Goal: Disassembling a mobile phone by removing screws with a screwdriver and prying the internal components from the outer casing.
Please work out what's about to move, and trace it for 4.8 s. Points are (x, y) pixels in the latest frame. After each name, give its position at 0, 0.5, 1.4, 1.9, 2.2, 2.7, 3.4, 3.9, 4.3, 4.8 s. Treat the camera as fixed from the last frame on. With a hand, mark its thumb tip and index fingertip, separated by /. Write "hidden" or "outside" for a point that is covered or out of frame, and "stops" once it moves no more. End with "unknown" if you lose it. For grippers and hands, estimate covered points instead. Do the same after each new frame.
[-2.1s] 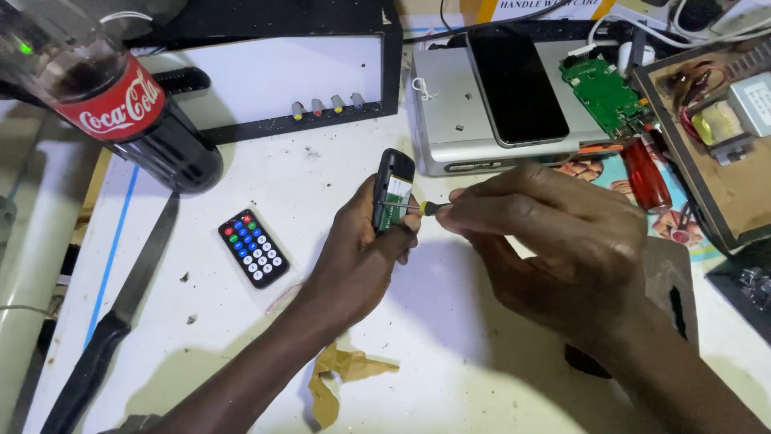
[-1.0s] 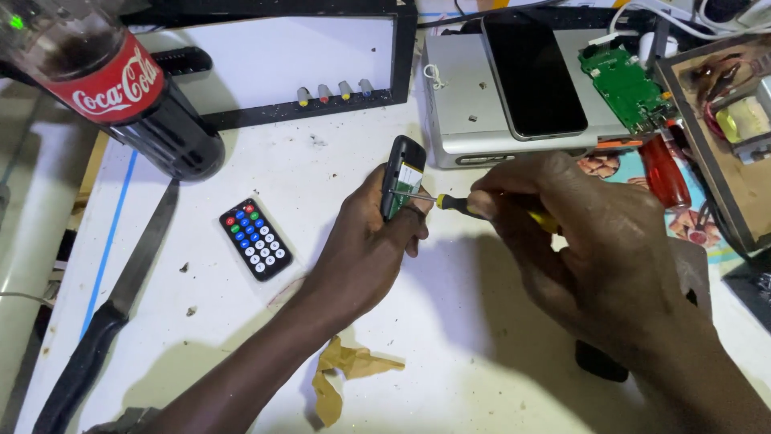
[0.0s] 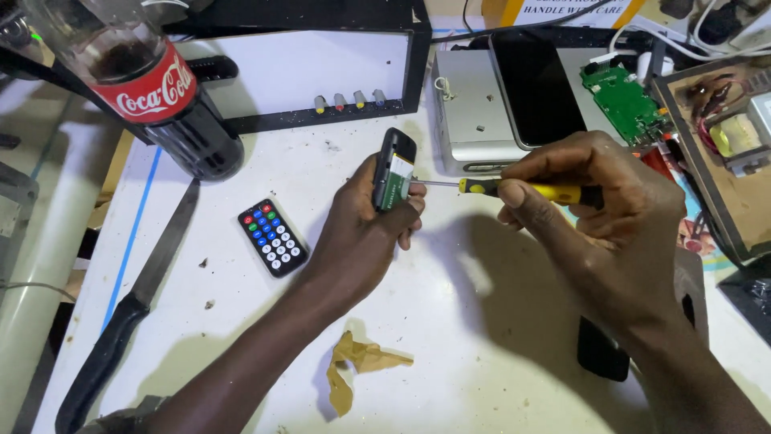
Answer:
black keypad mobile phone: (394, 172) (415, 194) (425, 202) (422, 202) (429, 203) (430, 204) (410, 190) (394, 181) stops
yellow and black screwdriver: (496, 188) (534, 163) (548, 177) (537, 172) (541, 176) (538, 175) (480, 173) (462, 204) (458, 202) (456, 200)
green and white phone battery: (396, 182) hidden hidden hidden hidden hidden (413, 196) (399, 183) stops
left hand: (417, 206)/(416, 184) (449, 249)/(413, 145) (419, 273)/(393, 146) (410, 275)/(393, 149) (420, 278)/(402, 148) (416, 281)/(405, 148) (429, 208)/(428, 168) (405, 189)/(405, 151) (403, 191)/(404, 151) (399, 195)/(400, 148)
right hand: (502, 187)/(519, 180) (439, 216)/(461, 209) (444, 230)/(503, 242) (434, 235)/(500, 240) (446, 242)/(507, 242) (440, 238)/(503, 240) (490, 185)/(489, 157) (470, 215)/(476, 197) (465, 209)/(471, 193) (467, 201)/(463, 180)

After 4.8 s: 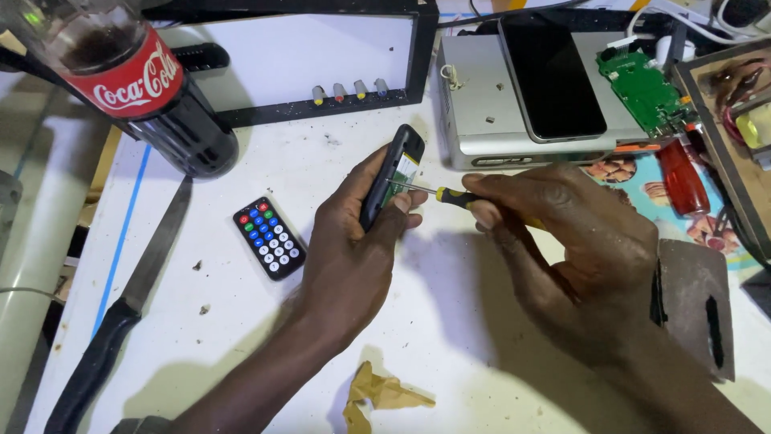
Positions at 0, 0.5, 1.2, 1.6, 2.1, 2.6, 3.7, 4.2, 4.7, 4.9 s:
black keypad mobile phone: (393, 177) (358, 155) (342, 148) (369, 189) (382, 206) (373, 202) (346, 190) (340, 187) (345, 184) (337, 182)
yellow and black screwdriver: (467, 200) (475, 196) (488, 169) (506, 167) (514, 197) (484, 231) (425, 251) (420, 252) (421, 252) (437, 242)
green and white phone battery: (401, 178) hidden hidden (370, 185) (383, 200) (375, 201) (352, 187) (346, 186) (351, 183) (343, 179)
left hand: (403, 194)/(404, 142) (361, 182)/(365, 117) (355, 189)/(363, 128) (407, 188)/(411, 157) (425, 210)/(437, 144) (321, 121)/(424, 142) (298, 118)/(383, 134) (288, 118)/(372, 133) (290, 117)/(374, 129) (271, 113)/(360, 118)
right hand: (480, 202)/(475, 178) (478, 202)/(477, 182) (509, 167)/(491, 164) (523, 181)/(536, 160) (543, 194)/(546, 188) (505, 218)/(508, 217) (438, 263)/(434, 242) (447, 252)/(418, 258) (434, 259)/(421, 249) (433, 249)/(441, 232)

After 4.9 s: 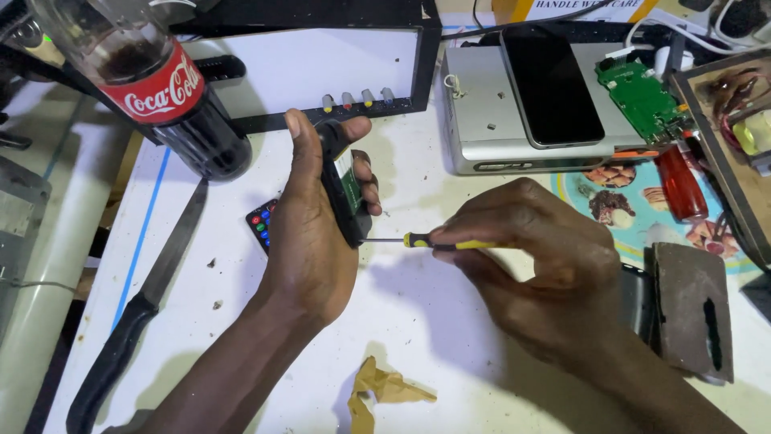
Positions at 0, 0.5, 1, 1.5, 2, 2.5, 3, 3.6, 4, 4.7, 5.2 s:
black keypad mobile phone: (343, 184) (348, 189) (351, 189) (352, 187) (352, 190) (348, 188) (386, 205) (448, 286) (365, 205) (341, 175) (439, 217)
yellow and black screwdriver: (436, 241) (435, 247) (438, 246) (441, 247) (452, 240) (455, 234) (495, 182) (502, 175) (508, 164) (493, 164) (515, 165)
green and white phone battery: (349, 182) (354, 188) (357, 187) (357, 186) (356, 188) (349, 185) hidden hidden hidden (359, 189) (433, 236)
left hand: (284, 120)/(365, 126) (292, 126)/(375, 135) (295, 124)/(372, 132) (295, 123)/(375, 133) (292, 127)/(375, 135) (292, 120)/(364, 134) (439, 208)/(429, 205) (419, 295)/(453, 283) (348, 225)/(370, 212) (364, 125)/(399, 127) (446, 215)/(406, 209)
right hand: (433, 248)/(440, 232) (436, 250)/(429, 235) (444, 253)/(434, 238) (453, 254)/(428, 239) (439, 261)/(442, 222) (457, 242)/(452, 225) (504, 176)/(497, 181) (511, 169)/(503, 175) (527, 160)/(519, 159) (506, 186)/(485, 168) (486, 221)/(502, 162)

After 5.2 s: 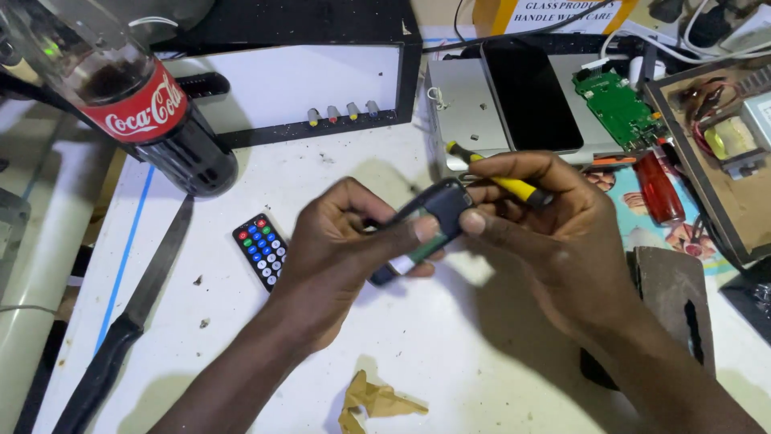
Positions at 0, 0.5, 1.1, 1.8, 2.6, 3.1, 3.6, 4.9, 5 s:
black keypad mobile phone: (422, 229) (381, 225) (380, 224) (384, 220) (391, 228) (399, 223) (394, 221) stops
yellow and black screwdriver: (494, 176) (499, 185) (477, 210) (466, 213) (467, 221) (468, 218) (477, 206) (484, 206) (488, 203)
green and white phone battery: (416, 248) (387, 253) (387, 254) hidden hidden hidden hidden hidden hidden
left hand: (428, 228)/(389, 222) (407, 200)/(420, 157) (408, 200)/(418, 157) (397, 212)/(396, 169) (411, 223)/(416, 224) (414, 223)/(416, 214) (412, 222)/(412, 213) (411, 222)/(406, 199) (408, 219)/(397, 189)
right hand: (468, 232)/(482, 173) (505, 199)/(511, 176) (492, 222)/(499, 197) (468, 216)/(471, 202) (468, 231)/(469, 208) (484, 222)/(491, 224) (484, 213)/(491, 184) (496, 206)/(501, 196) (497, 201)/(507, 195)

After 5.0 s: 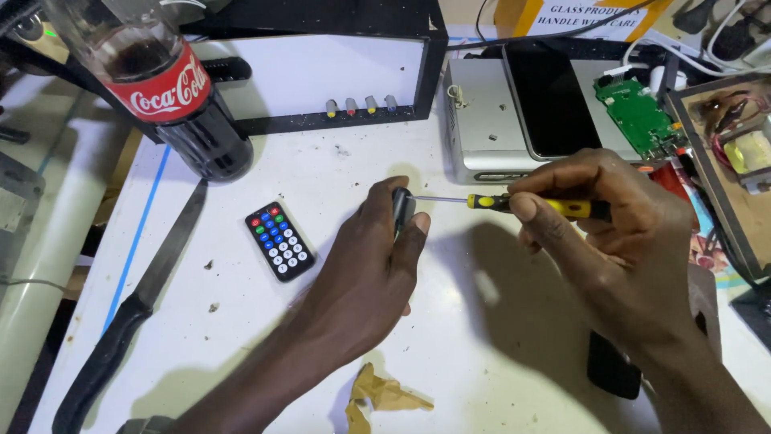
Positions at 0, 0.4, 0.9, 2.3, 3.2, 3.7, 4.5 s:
black keypad mobile phone: (402, 213) (351, 188) (369, 204) (369, 213) (333, 170) (297, 158) (287, 155)
yellow and black screwdriver: (506, 203) (485, 216) (461, 230) (483, 213) (470, 220) (489, 225) (529, 235)
left hand: (422, 214)/(410, 185) (358, 204)/(365, 186) (386, 222)/(400, 195) (373, 227)/(376, 213) (371, 172)/(358, 164) (340, 156)/(327, 154) (332, 146)/(320, 141)
right hand: (515, 201)/(525, 195) (492, 204)/(497, 209) (467, 219)/(470, 220) (484, 203)/(491, 206) (472, 227)/(484, 220) (402, 226)/(389, 220) (377, 218)/(377, 224)

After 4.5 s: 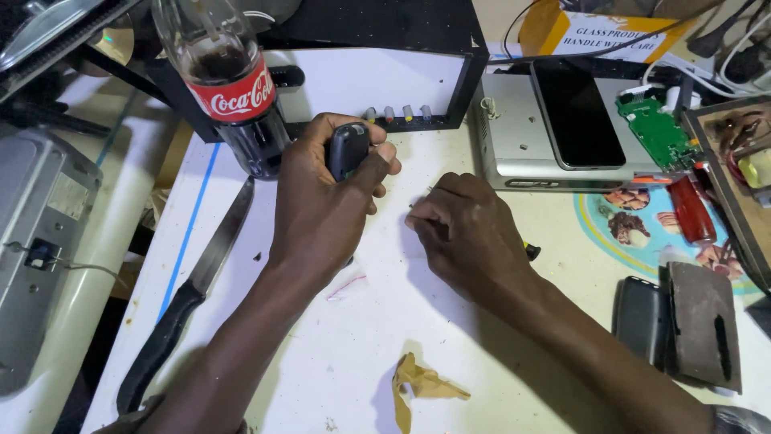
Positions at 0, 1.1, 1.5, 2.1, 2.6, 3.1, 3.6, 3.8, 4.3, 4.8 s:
black keypad mobile phone: (348, 154) (450, 253) (438, 271) (458, 249) (462, 199) (474, 218) (497, 244) stops
green and white phone battery: hidden (445, 272) (435, 276) (496, 242) (544, 215) (534, 218) stops
brown torn sandpaper piece: (704, 325) (704, 325) (704, 325) (704, 325) (704, 325) (704, 328) (704, 330) (703, 332) (695, 337) (691, 359)
left hand: (390, 148)/(378, 143) (434, 182)/(486, 198) (438, 181)/(482, 213) (460, 169)/(491, 193) (449, 112)/(493, 129) (497, 199)/(502, 164) (523, 231)/(522, 215) (523, 240)/(521, 215) (513, 262)/(517, 202) (510, 261)/(521, 200)
right hand: (417, 217)/(417, 223) (478, 244)/(489, 235) (443, 282)/(447, 260) (453, 281)/(473, 245) (543, 188)/(551, 189) (571, 206)/(575, 202) (703, 276)/(684, 256) (712, 275)/(672, 249) (673, 265)/(656, 253) (658, 290)/(669, 270)

